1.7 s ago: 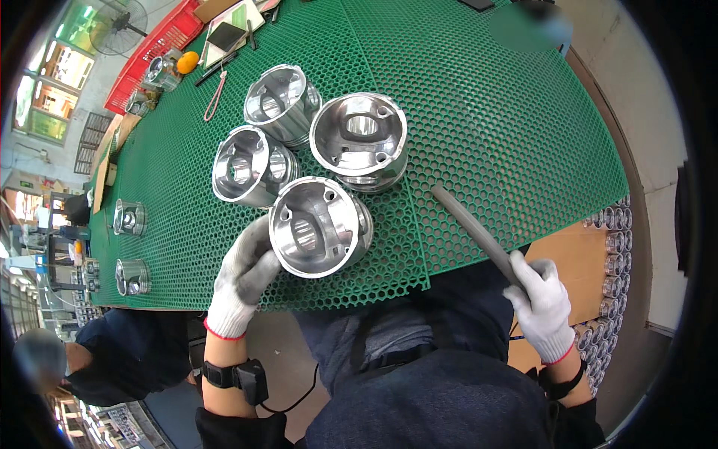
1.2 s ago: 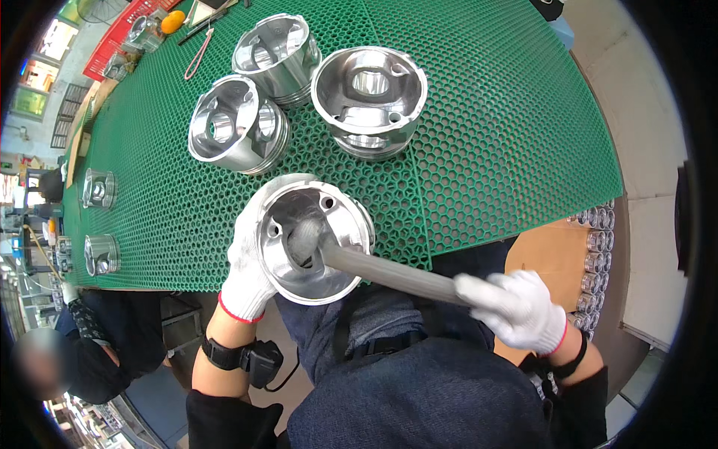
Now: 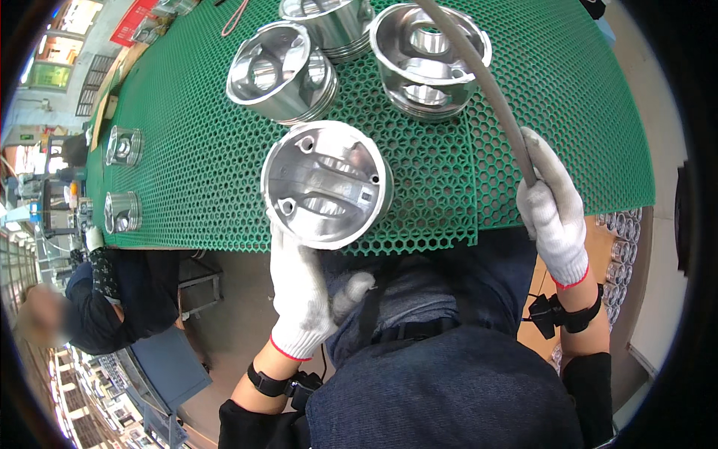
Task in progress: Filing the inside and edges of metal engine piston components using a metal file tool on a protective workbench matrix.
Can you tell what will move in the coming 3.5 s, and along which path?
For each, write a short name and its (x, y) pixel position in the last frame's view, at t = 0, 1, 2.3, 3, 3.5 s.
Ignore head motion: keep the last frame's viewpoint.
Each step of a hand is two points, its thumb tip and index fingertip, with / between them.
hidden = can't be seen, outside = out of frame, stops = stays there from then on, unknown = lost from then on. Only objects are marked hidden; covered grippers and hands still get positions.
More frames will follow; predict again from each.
shiny metal piston: (325, 185) (378, 192) (313, 201) (233, 248) (276, 311)
long flat metal file: (490, 90) (490, 183) (523, 75) (342, 209) (333, 234)
left hand: (369, 273)/(310, 211) (375, 254)/(279, 158) (266, 166)/(289, 139) (205, 217)/(174, 195) (273, 263)/(189, 283)
right hand: (529, 191)/(518, 136) (525, 263)/(527, 217) (546, 207)/(538, 143) (426, 306)/(416, 249) (463, 306)/(442, 262)

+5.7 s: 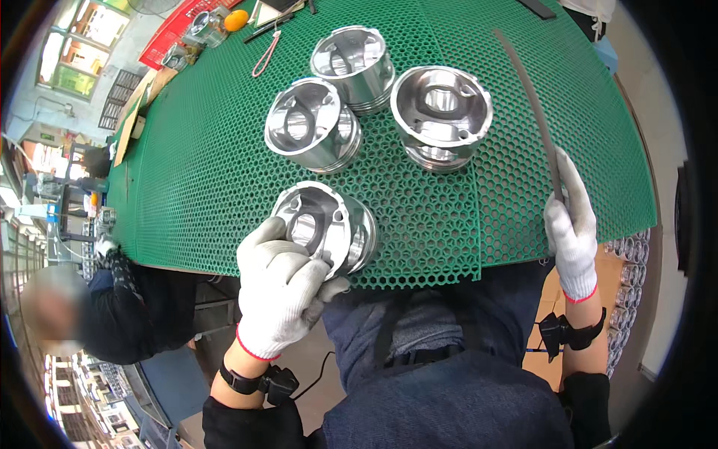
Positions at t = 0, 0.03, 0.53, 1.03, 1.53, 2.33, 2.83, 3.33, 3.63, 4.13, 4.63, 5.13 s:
shiny metal piston: (325, 228) (323, 226) (300, 212) (177, 164) stops
shiny metal piston: (312, 126) (312, 126) (312, 126) (312, 126) (350, 213) (358, 236) (356, 255) (355, 259) (335, 213) (373, 226) (369, 254) (280, 249)
long flat metal file: (541, 121) (541, 121) (550, 117) (557, 121) (541, 115) (474, 253) (419, 282) (344, 205) (480, 186) (450, 271) (357, 202) (395, 215)
left hand: (350, 282)/(331, 267) (348, 281)/(330, 266) (291, 253)/(271, 236) (287, 163)/(288, 113) (376, 296)/(297, 208) (349, 232)/(349, 183) (374, 235)/(382, 208) (348, 225)/(364, 206) (367, 259)/(265, 202) (365, 227)/(344, 175) (372, 222)/(376, 209) (233, 230)/(228, 192)
right hand: (550, 207)/(555, 154) (551, 207)/(556, 154) (557, 203)/(567, 157) (569, 210)/(563, 166) (544, 208)/(551, 153) (521, 316)/(517, 275) (490, 307)/(467, 275) (425, 239)/(391, 196) (525, 264)/(519, 215) (504, 315)/(496, 275) (434, 246)/(411, 213) (457, 304)/(456, 248)

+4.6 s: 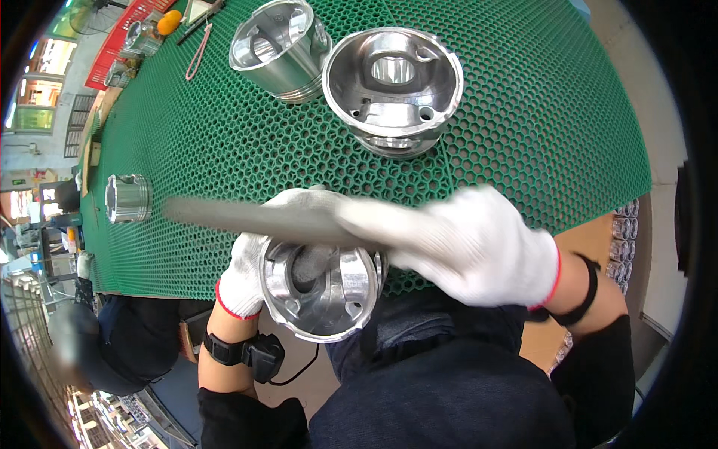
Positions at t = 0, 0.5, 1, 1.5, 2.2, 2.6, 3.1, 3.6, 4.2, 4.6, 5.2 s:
shiny metal piston: (323, 275) (222, 298) (227, 323) (267, 371) (240, 233) (255, 198) (286, 231) (258, 283) (254, 322) (293, 353) (344, 392)
long flat metal file: (292, 223) (341, 231) (304, 279) (279, 322) (372, 163) (439, 149) (423, 156) (373, 240) (331, 251) (300, 261) (258, 291)
left hand: (321, 235)/(326, 214) (162, 292)/(154, 243) (157, 336)/(157, 291) (258, 349)/(188, 350) (254, 268)/(181, 249) (258, 277)/(195, 232) (257, 252)/(204, 204) (202, 284)/(197, 226) (236, 329)/(162, 279) (291, 354)/(188, 329) (363, 381)/(327, 397)
right hand: (396, 258)/(359, 225) (432, 325)/(420, 267) (402, 356)/(380, 323) (429, 365)/(382, 353) (478, 292)/(454, 221) (494, 256)/(483, 197) (489, 268)/(483, 209) (459, 330)/(451, 281) (428, 346)/(425, 298) (424, 348)/(409, 311) (381, 347)/(325, 289)

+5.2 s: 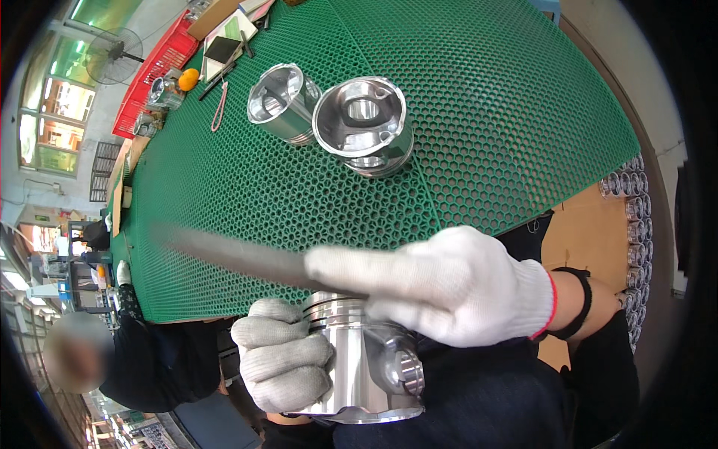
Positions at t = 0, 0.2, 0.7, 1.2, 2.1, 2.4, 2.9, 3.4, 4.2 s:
shiny metal piston: (353, 359) (350, 354) (304, 320) (177, 244) stops
shiny metal piston: (362, 123) (362, 123) (362, 123) (362, 123) (328, 240) (328, 250) (331, 258) (336, 254) (331, 243)
long flat metal file: (286, 266) (316, 231) (319, 200) (485, 79) (437, 126) (429, 180) (433, 176) (433, 176) (446, 187)
left hand: (367, 343)/(337, 357) (338, 352)/(313, 362) (363, 297)/(260, 288) (171, 247)/(157, 238) (363, 290)/(340, 269) (361, 302)/(350, 279) (363, 316)/(353, 294) (351, 320)/(285, 257) (335, 288)/(288, 230)
right hand: (378, 309)/(330, 254) (390, 334)/(356, 225) (380, 318)/(370, 214) (518, 164)/(507, 129) (493, 210)/(484, 156) (493, 244)/(465, 209) (409, 241)/(378, 226) (438, 274)/(411, 252) (496, 238)/(481, 191)

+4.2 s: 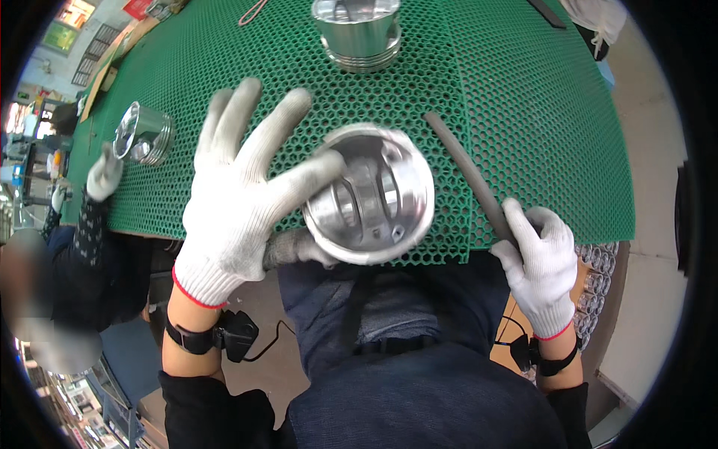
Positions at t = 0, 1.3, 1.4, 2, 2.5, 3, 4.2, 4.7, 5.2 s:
shiny metal piston: (368, 193) (388, 197) (386, 196) (371, 198) (368, 209) (366, 229) (337, 229) (360, 231) (108, 118)
long flat metal file: (475, 182) (484, 196) (484, 196) (470, 213) (369, 181) (390, 177) (303, 274) (293, 228) (587, 106)
left hand: (344, 249)/(307, 160) (396, 267)/(380, 240) (394, 268)/(379, 242) (378, 194)/(391, 136) (371, 211)/(371, 154) (386, 212)/(381, 165) (385, 216)/(377, 155) (371, 207)/(364, 154) (334, 394)/(349, 344)
right hand: (502, 250)/(513, 201) (435, 247)/(438, 209) (434, 264)/(433, 231) (505, 279)/(515, 237) (448, 258)/(436, 208) (526, 235)/(481, 173) (407, 290)/(328, 262) (402, 261)/(348, 191) (580, 167)/(559, 135)

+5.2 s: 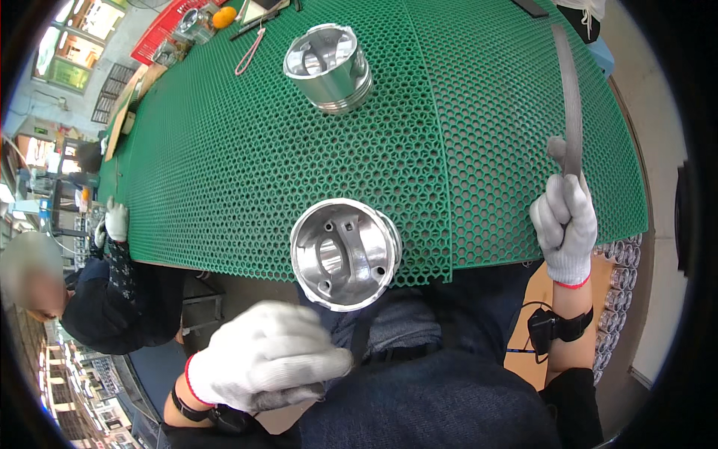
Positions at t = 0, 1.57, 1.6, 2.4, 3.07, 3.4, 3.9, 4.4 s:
shiny metal piston: (328, 67) (330, 246) (332, 245) (329, 256) (306, 213) (340, 204) (333, 227) (325, 236)
long flat metal file: (572, 107) (429, 265) (431, 275) (354, 255) (485, 125) (475, 137) (411, 265) (319, 201)
left hand: (322, 395)/(334, 353) (292, 250)/(283, 211) (302, 249)/(295, 207) (330, 216)/(354, 206) (313, 217)/(260, 166) (360, 264)/(274, 178) (325, 222)/(318, 181) (332, 214)/(347, 185)
right hand: (570, 174)/(549, 143) (485, 322)/(484, 276) (485, 334)/(480, 294) (448, 283)/(409, 262) (503, 207)/(501, 164) (515, 210)/(493, 168) (468, 309)/(451, 271) (396, 247)/(365, 198)

